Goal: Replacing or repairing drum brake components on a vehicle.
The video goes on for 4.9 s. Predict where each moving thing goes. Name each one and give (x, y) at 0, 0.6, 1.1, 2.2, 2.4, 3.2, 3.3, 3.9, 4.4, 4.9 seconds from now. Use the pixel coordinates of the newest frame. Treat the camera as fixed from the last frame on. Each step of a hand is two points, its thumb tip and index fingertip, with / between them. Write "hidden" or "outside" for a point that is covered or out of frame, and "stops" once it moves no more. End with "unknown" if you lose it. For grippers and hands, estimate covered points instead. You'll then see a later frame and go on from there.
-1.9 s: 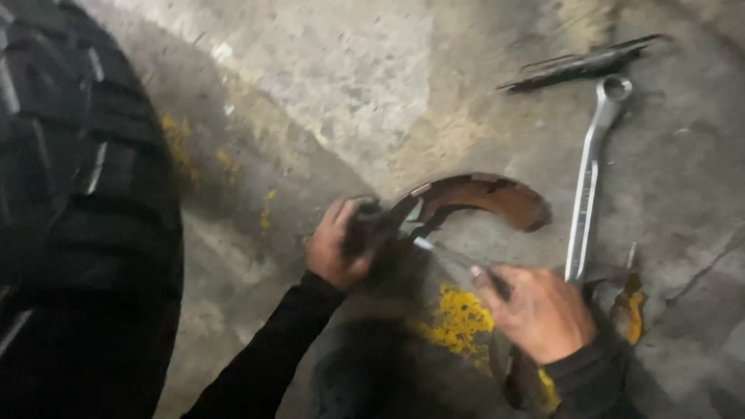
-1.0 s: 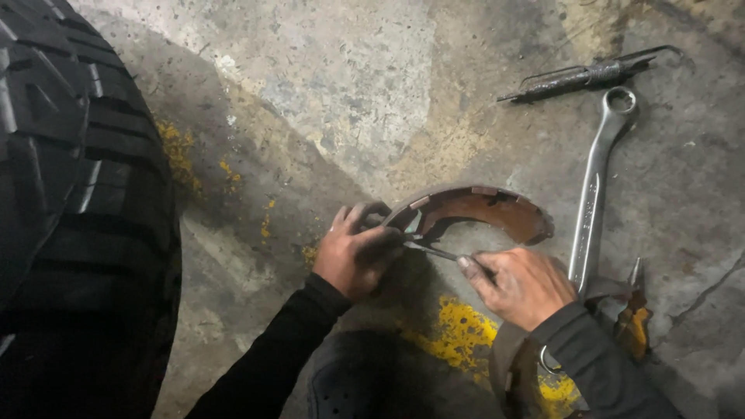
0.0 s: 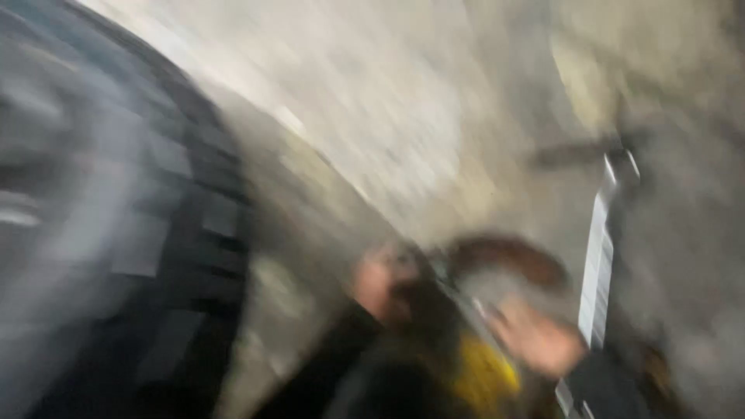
rusty old brake shoe: (471, 254) (468, 283) (485, 291) (486, 292) (483, 291) (489, 301) (490, 301) (482, 299) (477, 298) (488, 292)
yellow-handled flathead screwdriver: (480, 312) (473, 322) (469, 330) (459, 382) (459, 382) (457, 395) (459, 397) (462, 396) (460, 392) (465, 390)
left hand: (409, 298)/(418, 280) (418, 302)/(427, 296) (425, 317)/(442, 305) (409, 338)/(431, 306) (411, 339)/(430, 307) (432, 339)/(441, 289) (431, 344)/(443, 292) (434, 345)/(435, 289) (436, 344)/(430, 290) (454, 341)/(431, 288)
right hand: (467, 290)/(502, 315) (492, 267)/(511, 280) (464, 329)/(476, 335) (461, 394)/(460, 402) (460, 393)/(457, 406) (460, 409)/(458, 414) (461, 408)/(461, 409) (460, 404)/outside (459, 402)/(458, 414) (462, 397)/(461, 413)

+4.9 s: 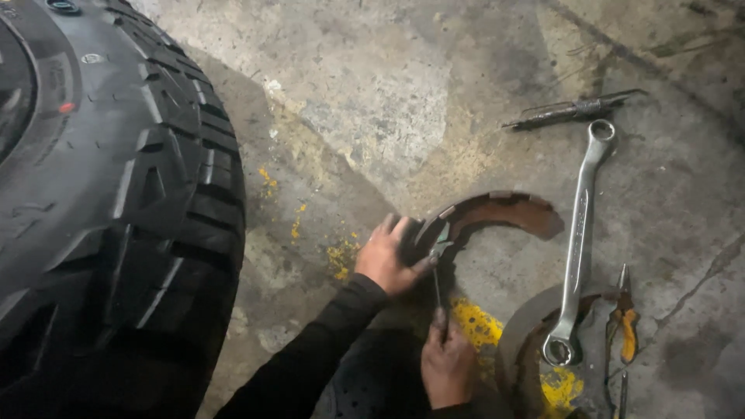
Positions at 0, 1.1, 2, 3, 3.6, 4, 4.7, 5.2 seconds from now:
yellow-handled flathead screwdriver: (440, 308) (440, 320) (456, 322) (452, 321) stops
left hand: (428, 262)/(405, 216) (449, 265)/(417, 230) (455, 266)/(418, 233) (454, 260)/(423, 233) stops
right hand: (437, 313)/(436, 330) (442, 334)/(439, 326) (455, 338)/(459, 326) (442, 333)/(449, 325) (444, 343)/(440, 333) (445, 337)/(443, 327) (444, 334)/(439, 326) (439, 321)/(442, 316)

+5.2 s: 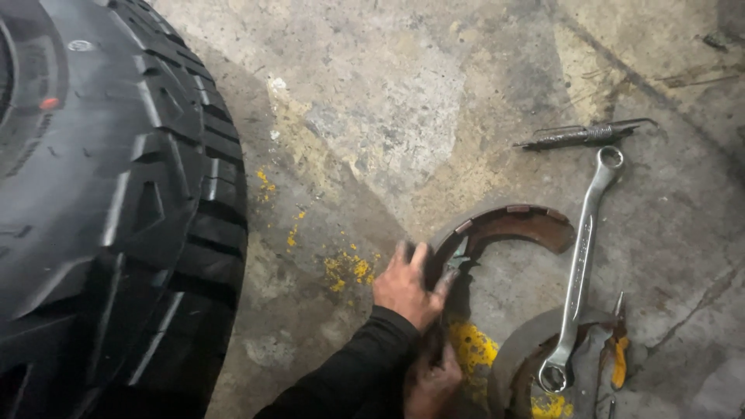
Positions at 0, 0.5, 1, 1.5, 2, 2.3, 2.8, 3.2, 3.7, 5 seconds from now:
rusty old brake shoe: (471, 227) (474, 231) (476, 229) (477, 229) (481, 229) (486, 233) (492, 231) (495, 234) (499, 231) (491, 228)
yellow-handled flathead screwdriver: (439, 333) (439, 334) (440, 340) (449, 340) (448, 338) (452, 341) (446, 338) (436, 336) (452, 341) (450, 319)
left hand: (451, 277)/(423, 243) (454, 279)/(423, 243) (455, 282)/(424, 246) (457, 287)/(425, 244) (461, 288)/(422, 248) (457, 296)/(467, 253) (434, 285)/(460, 270) (437, 284)/(457, 267) (425, 296)/(454, 262) (421, 265)/(442, 233)
right hand: (431, 335)/(433, 329) (435, 348)/(432, 335) (429, 346)/(424, 331) (448, 352)/(446, 348) (448, 349)/(446, 342) (449, 351)/(450, 344) (440, 349)/(435, 346) (429, 344)/(425, 336) (448, 352)/(448, 349) (443, 320)/(437, 338)

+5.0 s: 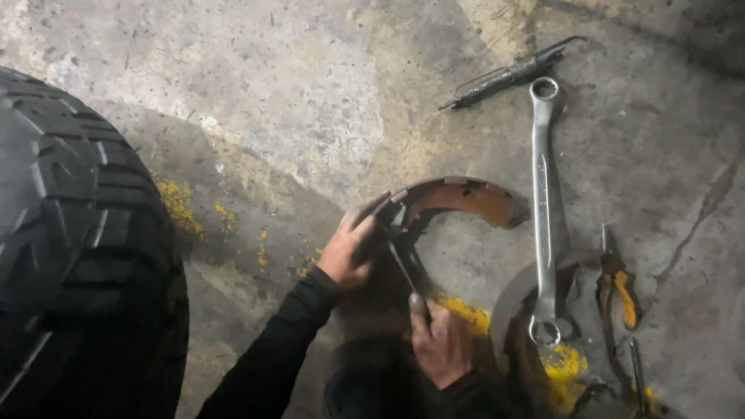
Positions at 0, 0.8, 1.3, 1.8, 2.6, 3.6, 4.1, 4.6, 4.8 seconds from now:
rusty old brake shoe: (425, 196) (414, 187) (415, 199) (406, 203) (432, 213) (410, 224) (413, 194) (388, 198) (380, 200)
yellow-handled flathead screwdriver: (414, 293) (418, 286) (433, 290) (435, 297) (623, 323) (695, 261) stops
left hand: (378, 250)/(386, 214) (378, 242)/(384, 220) (378, 250)/(385, 222) (366, 245)/(376, 224) (405, 240)/(393, 241) (521, 310)/(523, 315) (357, 221)/(349, 201) unknown
right hand: (415, 297)/(420, 317) (419, 294)/(425, 291) (427, 299)/(429, 294) (434, 309)/(441, 330) (600, 349)/(605, 337) (604, 325)/(605, 308) outside (517, 322)/(516, 311) (402, 288)/(402, 277)

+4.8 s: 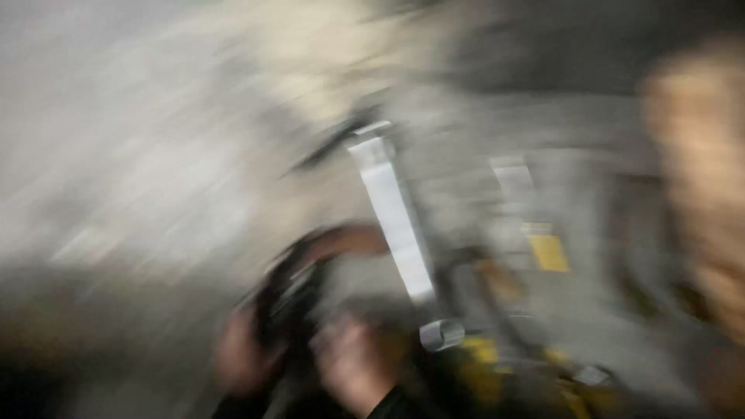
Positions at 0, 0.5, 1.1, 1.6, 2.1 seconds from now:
rusty old brake shoe: (300, 258) (300, 264) (311, 259) (256, 224) (272, 201)
small metal adjuster lever: (310, 284) (298, 293) (335, 298) (376, 263) (384, 253)
silver ring wrench: (399, 233) (399, 233) (399, 233) (431, 230) (434, 230)
left hand: (279, 341)/(252, 312) (292, 319)/(254, 287) (288, 307)/(262, 282) (237, 281)/(222, 270) (348, 287)/(351, 261)
right hand: (326, 336)/(325, 325) (312, 298)/(319, 288) (343, 277)/(348, 271) (437, 315)/(445, 312) (441, 316)/(465, 301)

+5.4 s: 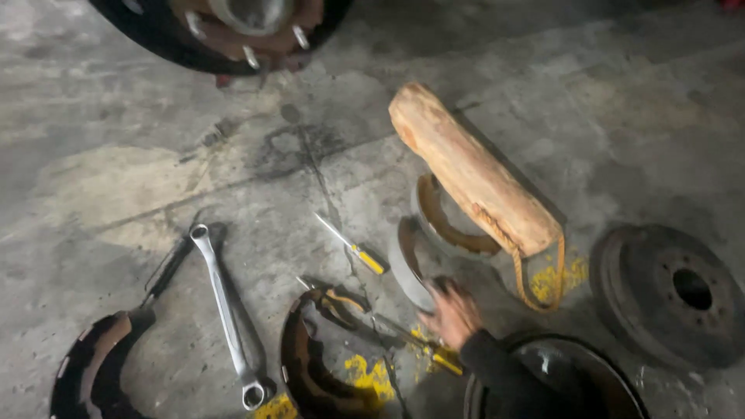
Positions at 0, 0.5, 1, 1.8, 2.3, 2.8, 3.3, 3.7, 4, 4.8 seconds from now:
new yellow-brown brake shoe: (440, 227) (439, 219) (497, 211) (259, 392) outside outside outside outside outside (213, 394)
right hand: (422, 314)/(431, 279) (427, 251)/(452, 227) (541, 215)/(481, 214) (260, 385)/(252, 398) outside/(228, 417) outside outside outside outside outside/(202, 394)

